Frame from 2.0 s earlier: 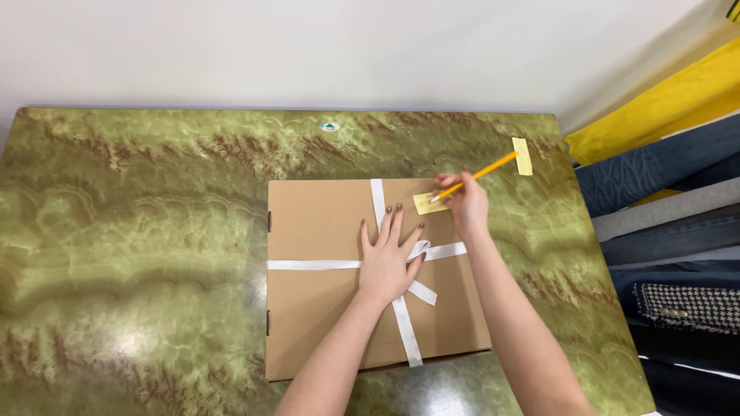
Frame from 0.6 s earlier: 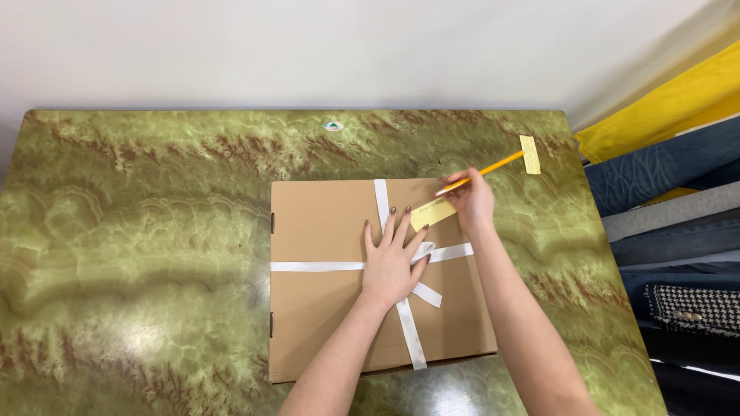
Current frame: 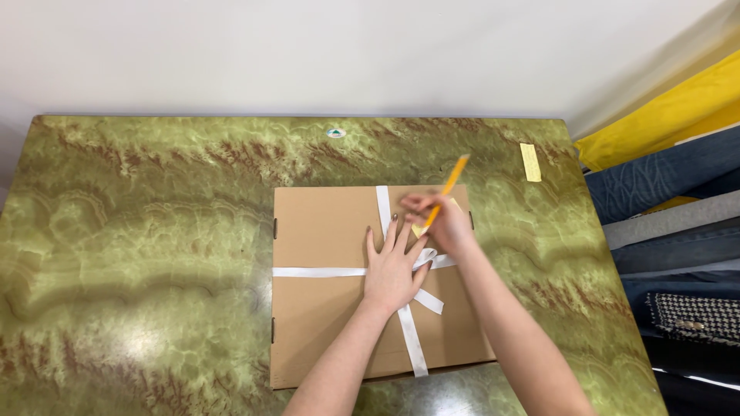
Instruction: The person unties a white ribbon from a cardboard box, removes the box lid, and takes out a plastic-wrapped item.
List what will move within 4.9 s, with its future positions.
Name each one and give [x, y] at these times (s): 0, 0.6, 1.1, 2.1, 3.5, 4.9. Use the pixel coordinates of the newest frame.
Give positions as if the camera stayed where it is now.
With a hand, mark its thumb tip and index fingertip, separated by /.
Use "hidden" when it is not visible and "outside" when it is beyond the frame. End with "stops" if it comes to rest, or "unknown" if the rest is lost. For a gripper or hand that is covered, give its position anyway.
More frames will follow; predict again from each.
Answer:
yellow pencil: [445, 194] [513, 189] [527, 197] [477, 216] stops
right hand: [429, 197]/[419, 209] [502, 189]/[503, 169] [506, 185]/[512, 196] [443, 196]/[438, 196] [431, 205]/[436, 227] [436, 205]/[441, 227]

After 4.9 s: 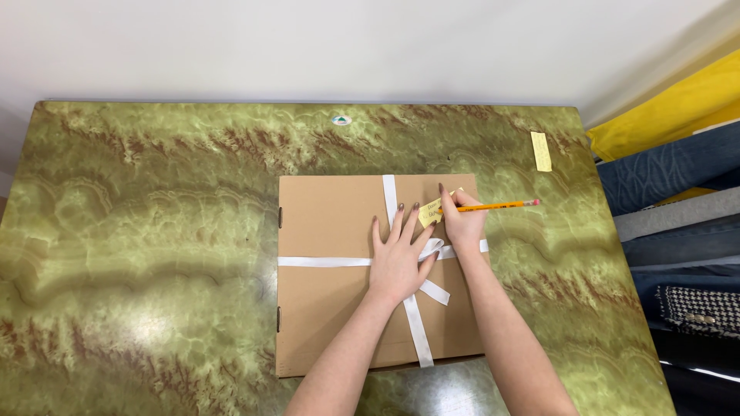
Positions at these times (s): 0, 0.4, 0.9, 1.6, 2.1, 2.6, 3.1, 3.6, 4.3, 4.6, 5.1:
yellow pencil: [489, 207] [489, 204] [490, 203] [490, 202] [493, 204] [494, 204] [493, 205] [550, 203] [565, 191] [508, 192] [503, 186]
right hand: [442, 192]/[446, 214] [445, 191]/[449, 214] [447, 192]/[452, 216] [449, 189]/[450, 213] [449, 189]/[452, 214] [450, 189]/[454, 214] [444, 187]/[449, 210] [523, 178]/[501, 202] [527, 177]/[516, 200] [499, 208]/[506, 212] [494, 191]/[506, 180]

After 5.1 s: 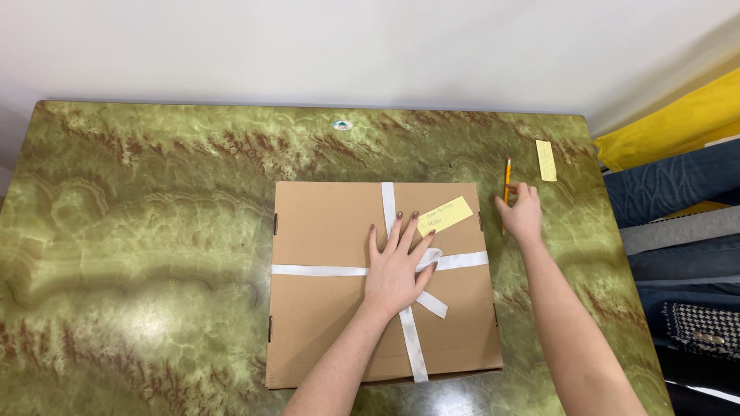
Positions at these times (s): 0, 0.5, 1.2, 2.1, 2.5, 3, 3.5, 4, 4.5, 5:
brown cardboard box: [380, 280] [380, 280] [380, 280] [380, 280] [380, 280] [388, 358] outside outside outside outside
white ribbon: [406, 263] [406, 263] [406, 263] [406, 263] [406, 263] [405, 315] [378, 389] outside outside outside
yellow paper note: [445, 216] [445, 218] [446, 211] [342, 266] [345, 268] [348, 330] outside outside outside outside
right hand: [497, 200]/[509, 189] [447, 223]/[443, 195] [455, 210]/[454, 202] [345, 262]/[336, 245] [472, 272]/[513, 250] [481, 371]/[498, 341] outside/[490, 408] outside/[455, 403] outside/[395, 412] outside/[403, 405]

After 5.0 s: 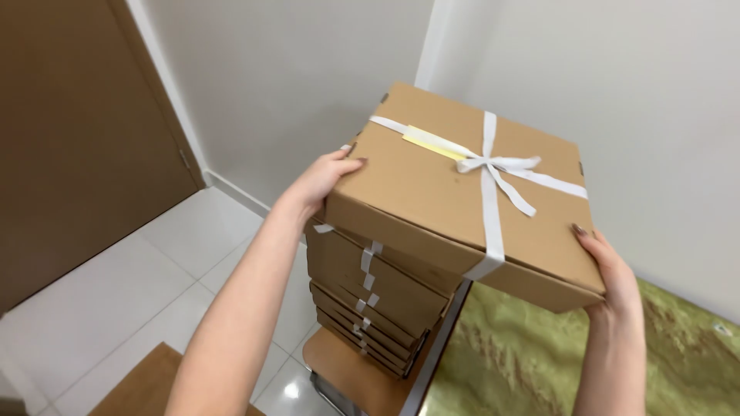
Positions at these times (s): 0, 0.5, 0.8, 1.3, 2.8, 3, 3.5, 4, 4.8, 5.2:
brown cardboard box: [468, 191] [467, 190] [487, 188] [496, 191] [489, 175] [480, 184] [460, 167] [406, 186] [504, 163] [577, 196]
white ribbon: [487, 162] [487, 158] [505, 166] [511, 173] [514, 161] [505, 171] [486, 155] [432, 181] [525, 164] [597, 202]
yellow paper note: [435, 144] [435, 142] [456, 148] [465, 155] [468, 141] [459, 150] [429, 126] [378, 137] [476, 115] [552, 156]
left hand: [364, 160]/[351, 147] [362, 152]/[378, 153] [398, 171]/[375, 153] [459, 187]/[444, 144] [428, 140]/[415, 133] [422, 147]/[411, 137] [372, 123]/[368, 120] [333, 134]/[351, 135] [443, 109]/[433, 116] [512, 152]/[486, 155]
right hand: [579, 232]/[570, 216] [575, 223]/[564, 209] [587, 230]/[619, 219] [524, 201]/[560, 177] [591, 203]/[592, 205] [586, 220]/[587, 220] [572, 201]/[581, 206] [478, 226]/[501, 223] [579, 171]/[604, 180] [696, 193]/[703, 203]

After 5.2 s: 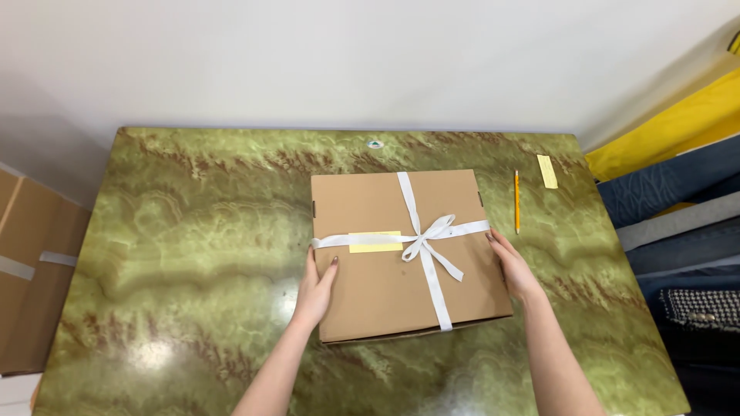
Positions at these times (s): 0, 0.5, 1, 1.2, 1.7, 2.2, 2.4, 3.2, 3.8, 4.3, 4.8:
yellow paper note: [375, 242] [380, 246] [381, 247] [382, 247] [466, 189] [561, 188] [553, 176] stops
left hand: [339, 257]/[313, 246] [379, 284]/[374, 257] [379, 284]/[373, 256] [381, 283]/[375, 254] [424, 257]/[416, 226] [457, 233]/[442, 209] [457, 233]/[443, 210] [445, 237]/[431, 217] [423, 263]/[419, 238] [433, 262]/[425, 240] [431, 262]/[421, 240]
right hand: [483, 236]/[487, 226] [401, 243]/[403, 233] [385, 241]/[390, 238] [386, 240]/[387, 238] [478, 190]/[478, 190] [569, 189]/[569, 191] [561, 176]/[562, 179] [526, 199]/[523, 195] [433, 263]/[437, 256] [442, 273]/[443, 273] [484, 369]/[500, 367]

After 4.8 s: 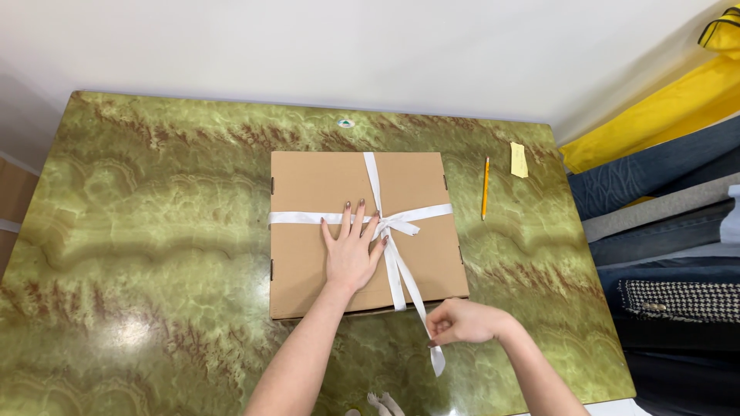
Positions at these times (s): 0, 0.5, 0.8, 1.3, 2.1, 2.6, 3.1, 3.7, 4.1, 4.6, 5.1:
right hand: [428, 345]/[443, 343] [391, 235]/[394, 221] [413, 231]/[412, 227] [390, 236]/[392, 227] [459, 223]/[462, 213] [397, 235]/[399, 233] [395, 236]/[397, 234] [403, 233]/[399, 224] [393, 228]/[390, 224] [398, 223]/[394, 220] [404, 216]/[400, 215]

